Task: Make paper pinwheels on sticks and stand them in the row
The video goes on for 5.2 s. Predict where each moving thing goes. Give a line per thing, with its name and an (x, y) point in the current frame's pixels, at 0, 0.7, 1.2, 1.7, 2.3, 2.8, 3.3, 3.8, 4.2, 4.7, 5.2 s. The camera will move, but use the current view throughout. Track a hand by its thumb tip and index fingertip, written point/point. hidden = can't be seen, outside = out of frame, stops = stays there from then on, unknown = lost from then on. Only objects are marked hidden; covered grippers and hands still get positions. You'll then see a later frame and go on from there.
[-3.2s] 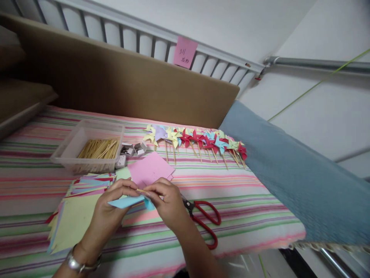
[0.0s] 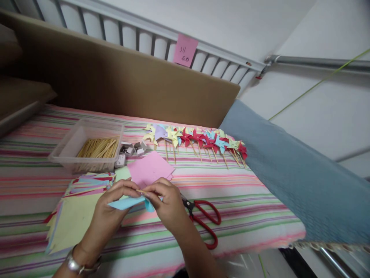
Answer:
light blue paper pinwheel: (136, 202) (136, 201) (136, 201) (136, 198) (106, 171) (101, 172) (129, 184) (140, 204) stops
thin wooden stick: (145, 193) (146, 193) (146, 193) (170, 182) (148, 193) (151, 198) (151, 195) (150, 190) (148, 192) stops
left hand: (138, 197)/(140, 199) (138, 198)/(139, 198) (138, 197)/(139, 199) (139, 198)/(137, 198) (103, 173)/(103, 170) (98, 172)/(98, 170) (125, 185)/(125, 181) (141, 202)/(145, 200) (139, 200)/(143, 199) stops
right hand: (144, 192)/(140, 193) (144, 192)/(140, 192) (145, 191)/(142, 192) (167, 175)/(166, 171) (151, 183)/(155, 173) (156, 196)/(146, 195) (155, 185)/(153, 187) (149, 190)/(149, 192) (146, 192)/(147, 193) stops

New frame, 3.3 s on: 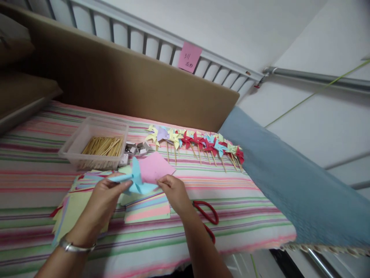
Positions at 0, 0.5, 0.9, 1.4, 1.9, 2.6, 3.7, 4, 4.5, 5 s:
light blue paper pinwheel: (136, 181) (147, 200) (145, 199) (144, 200) (144, 200) (144, 200) (146, 198) stops
left hand: (133, 182)/(132, 178) (147, 198)/(152, 197) (145, 197)/(150, 195) (142, 197)/(148, 195) (142, 197)/(147, 195) (143, 196)/(148, 195) stops
right hand: (158, 184)/(156, 186) (154, 188)/(154, 190) (151, 190)/(152, 190) (149, 190)/(150, 191) (149, 190)/(150, 191) (150, 190)/(150, 192) (150, 190)/(149, 192) (150, 190)/(148, 192) (149, 191)/(149, 194) (151, 193)/(149, 195)

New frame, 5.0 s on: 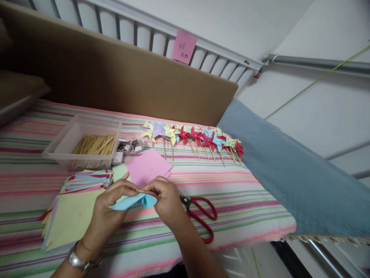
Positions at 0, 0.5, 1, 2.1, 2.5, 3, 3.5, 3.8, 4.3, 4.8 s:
light blue paper pinwheel: (139, 199) (140, 199) (138, 186) (135, 184) (135, 179) (125, 181) (128, 184) (130, 184) (131, 185) (129, 183)
thin wooden stick: (145, 192) (146, 192) hidden (146, 190) (146, 188) (135, 191) (135, 196) (136, 195) (137, 195) (139, 200)
left hand: (137, 196)/(140, 197) (137, 195)/(141, 196) (135, 184)/(135, 187) (130, 180)/(132, 180) (129, 179)/(126, 169) (124, 177)/(128, 182) (130, 180)/(130, 179) stops
right hand: (143, 192)/(140, 194) (145, 194)/(140, 194) (147, 193)/(144, 194) (148, 190)/(146, 193) (147, 186)/(147, 189) (134, 191)/(137, 193) (131, 193)/(131, 192) (133, 191)/(133, 190) (133, 190)/(136, 190) (138, 188)/(139, 184)

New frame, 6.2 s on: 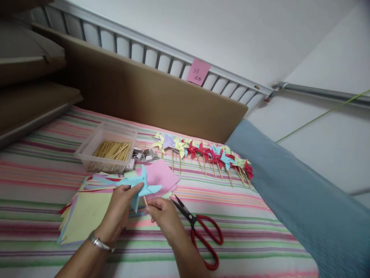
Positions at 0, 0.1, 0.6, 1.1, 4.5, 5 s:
light blue paper pinwheel: (142, 186) (144, 186) (149, 181) (151, 180) (238, 165) (237, 167)
thin wooden stick: (146, 203) (147, 203) (150, 199) (153, 199) (238, 176) (242, 180)
left hand: (144, 182)/(141, 189) (145, 183)/(140, 189) (145, 188)/(143, 177) (146, 190)/(145, 178) unknown
right hand: (148, 207)/(145, 206) (147, 206)/(145, 206) (150, 201)/(150, 202) (152, 200)/(152, 202) (239, 176)/(239, 176) (249, 185)/(248, 184)

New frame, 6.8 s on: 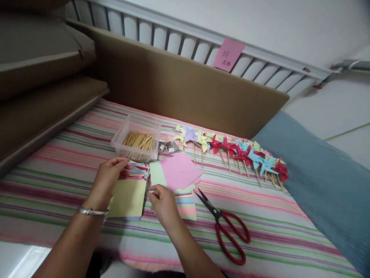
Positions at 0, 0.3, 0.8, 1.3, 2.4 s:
pale yellow paper square: (127, 198) (127, 198) (127, 198) (125, 200) (155, 174)
left hand: (131, 160)/(129, 162) (134, 169)/(129, 175) (132, 172)/(130, 175) unknown
right hand: (148, 194)/(146, 191) (145, 197)/(143, 198) (143, 197)/(143, 198) (140, 192)/(141, 196) (171, 175)/(176, 178)

